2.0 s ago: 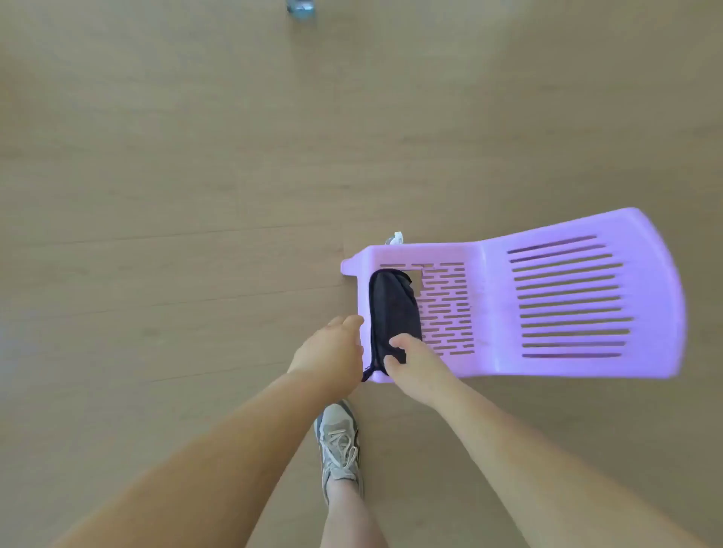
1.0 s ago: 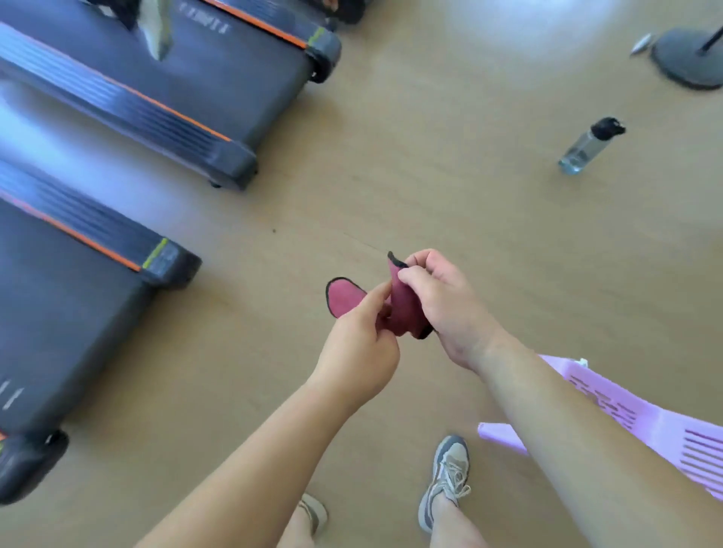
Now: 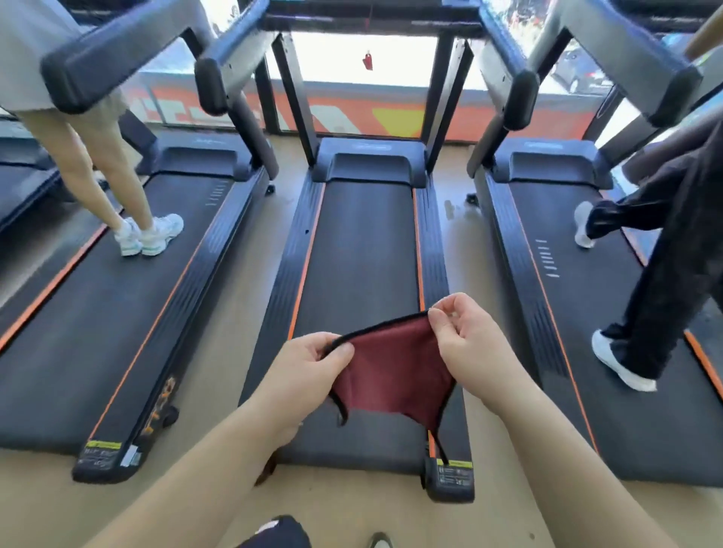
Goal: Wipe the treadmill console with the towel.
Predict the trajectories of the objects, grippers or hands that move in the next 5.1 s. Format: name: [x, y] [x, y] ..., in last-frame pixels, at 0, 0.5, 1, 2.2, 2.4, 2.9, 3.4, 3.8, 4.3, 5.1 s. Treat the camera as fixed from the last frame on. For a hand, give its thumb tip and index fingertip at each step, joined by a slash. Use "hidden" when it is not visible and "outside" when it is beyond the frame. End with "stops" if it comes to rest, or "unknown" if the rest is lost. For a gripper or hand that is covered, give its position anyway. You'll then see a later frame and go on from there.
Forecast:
maroon and dark gray towel: [391, 368] [319, 106] outside outside outside outside outside outside outside outside
left hand: [351, 346]/[364, 348] [320, 106]/[333, 89] outside outside outside outside outside outside outside outside
right hand: [433, 310]/[433, 323] [319, 91]/[321, 109] outside outside stops

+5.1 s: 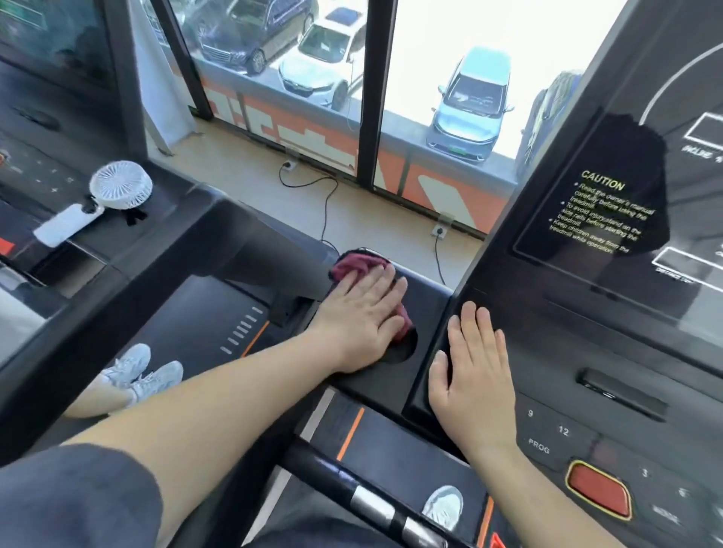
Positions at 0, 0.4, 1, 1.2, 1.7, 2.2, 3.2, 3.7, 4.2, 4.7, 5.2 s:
maroon and dark gray towel: [368, 288] [388, 273] [386, 296] [379, 274] [395, 294] [386, 328] [365, 301] [366, 296] [398, 320] [324, 344] [358, 295]
left hand: [399, 313]/[400, 274] [412, 286]/[410, 248] [416, 332]/[419, 286] [421, 281]/[403, 243] [434, 329]/[445, 294] [401, 367]/[402, 331] [382, 318]/[382, 277] [389, 312]/[376, 270] [419, 339]/[418, 302] [352, 338]/[332, 301] [380, 296]/[359, 261]
right hand: [448, 356]/[460, 320] [450, 356]/[460, 318] [451, 355]/[462, 319] [448, 355]/[458, 318] [449, 356]/[461, 319] [450, 356]/[462, 320] [448, 356]/[460, 319] [449, 355]/[460, 318] [452, 358]/[466, 319] [428, 366]/[433, 333] [422, 367]/[429, 334]

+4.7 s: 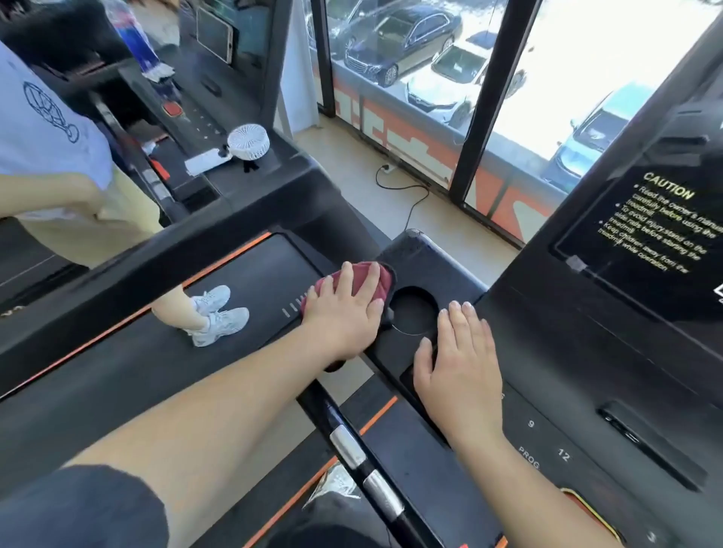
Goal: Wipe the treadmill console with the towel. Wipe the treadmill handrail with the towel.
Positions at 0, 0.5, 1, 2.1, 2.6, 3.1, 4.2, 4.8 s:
maroon and dark gray towel: [350, 296] [393, 265] [422, 245] [322, 331] [261, 357] [221, 405] [101, 508] outside
left hand: [375, 296]/[369, 263] [412, 269]/[404, 235] [433, 245]/[430, 223] [333, 344]/[335, 300] [261, 381]/[271, 336] [114, 428]/[141, 398] outside outside
right hand: [435, 341]/[452, 315] [431, 341]/[449, 316] [458, 341]/[482, 314] [413, 348]/[408, 325] [241, 379]/[242, 347] [207, 411]/[224, 371] [66, 504]/[113, 476] outside

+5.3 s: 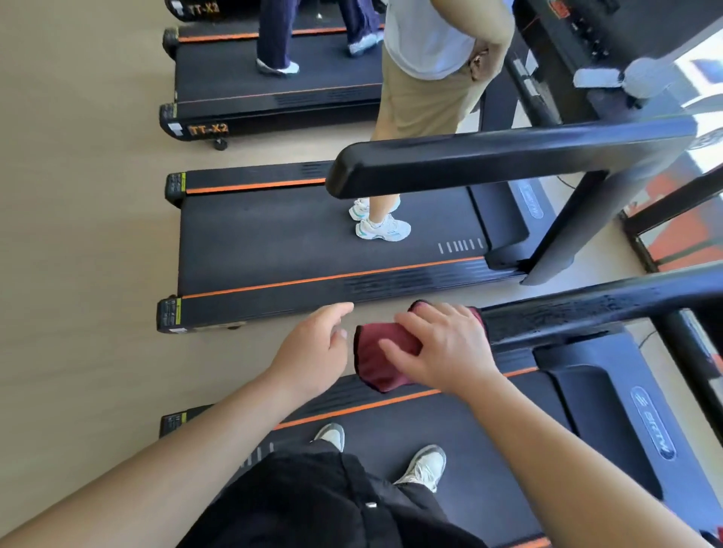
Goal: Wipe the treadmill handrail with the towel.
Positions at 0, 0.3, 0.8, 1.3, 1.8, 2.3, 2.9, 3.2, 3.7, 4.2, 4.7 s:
maroon and dark gray towel: [409, 345] [460, 332] [430, 337] [425, 335] [447, 338] [435, 349] [435, 337] [453, 332] [575, 306] outside outside
left hand: [336, 329]/[350, 303] [368, 338]/[378, 311] [493, 322]/[464, 300] [491, 312]/[468, 309] [493, 294]/[473, 306] [475, 289]/[453, 311] [506, 302]/[479, 301] [511, 341]/[509, 308] [636, 312]/[629, 276] outside outside
right hand: [393, 334]/[415, 336] [444, 316]/[447, 327] [515, 353]/[524, 305] [491, 363]/[499, 310] [496, 354]/[502, 308] [488, 357]/[503, 305] [513, 350]/[515, 297] [599, 333]/[594, 315] [718, 345]/[709, 325] outside outside

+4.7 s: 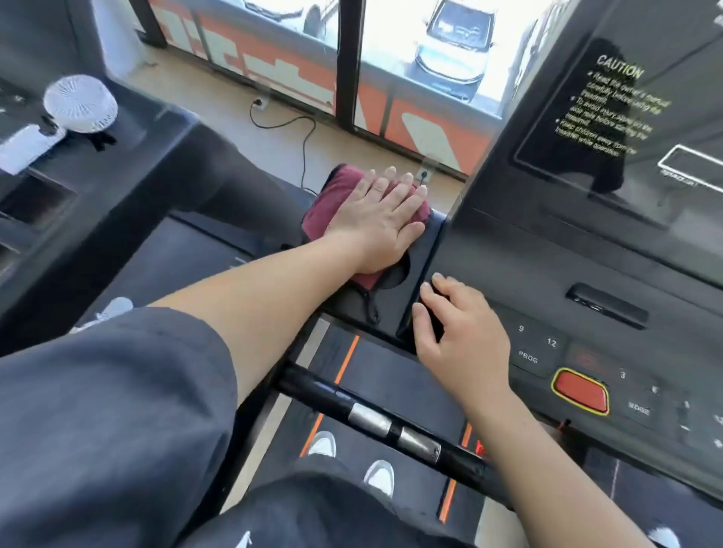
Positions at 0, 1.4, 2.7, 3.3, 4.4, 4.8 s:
maroon and dark gray towel: [359, 220] [371, 407] [395, 415] [462, 479] [495, 497] [488, 496]
left hand: [419, 223]/[419, 186] [376, 419]/[380, 410] [400, 435]/[398, 419] [506, 442]/[484, 438] [519, 482]/[480, 457] [544, 474]/[482, 446]
right hand: [424, 307]/[424, 292] [427, 470]/[445, 446] [481, 509]/[513, 451] [537, 521]/[548, 495] [533, 521]/[547, 491] [535, 525]/[549, 489]

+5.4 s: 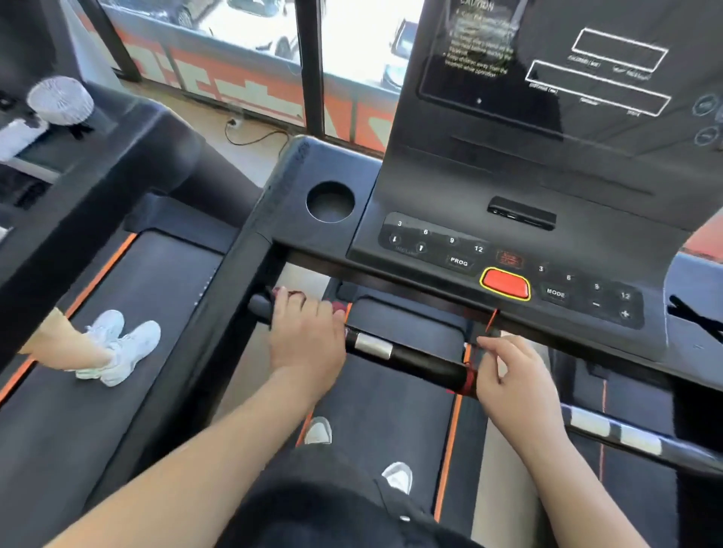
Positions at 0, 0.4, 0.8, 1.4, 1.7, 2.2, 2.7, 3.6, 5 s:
maroon and dark gray towel: [314, 311] [411, 362] [441, 367] [538, 367] [517, 391] [521, 405] [520, 408] [527, 417] [640, 435]
left hand: [335, 312]/[324, 323] [437, 323]/[415, 327] [463, 343]/[437, 349] [554, 371]/[538, 360] [570, 391]/[524, 382] [575, 389]/[517, 381] [564, 367]/[518, 370] [557, 368]/[527, 374] [658, 435]/[640, 419]
right hand: [490, 359]/[477, 344] [544, 412]/[540, 389] [567, 429]/[569, 397] [569, 424]/[572, 408] [573, 427]/[577, 418] [572, 419]/[577, 406] [601, 436]/[608, 414] [602, 436]/[607, 410] [714, 458]/[712, 439]

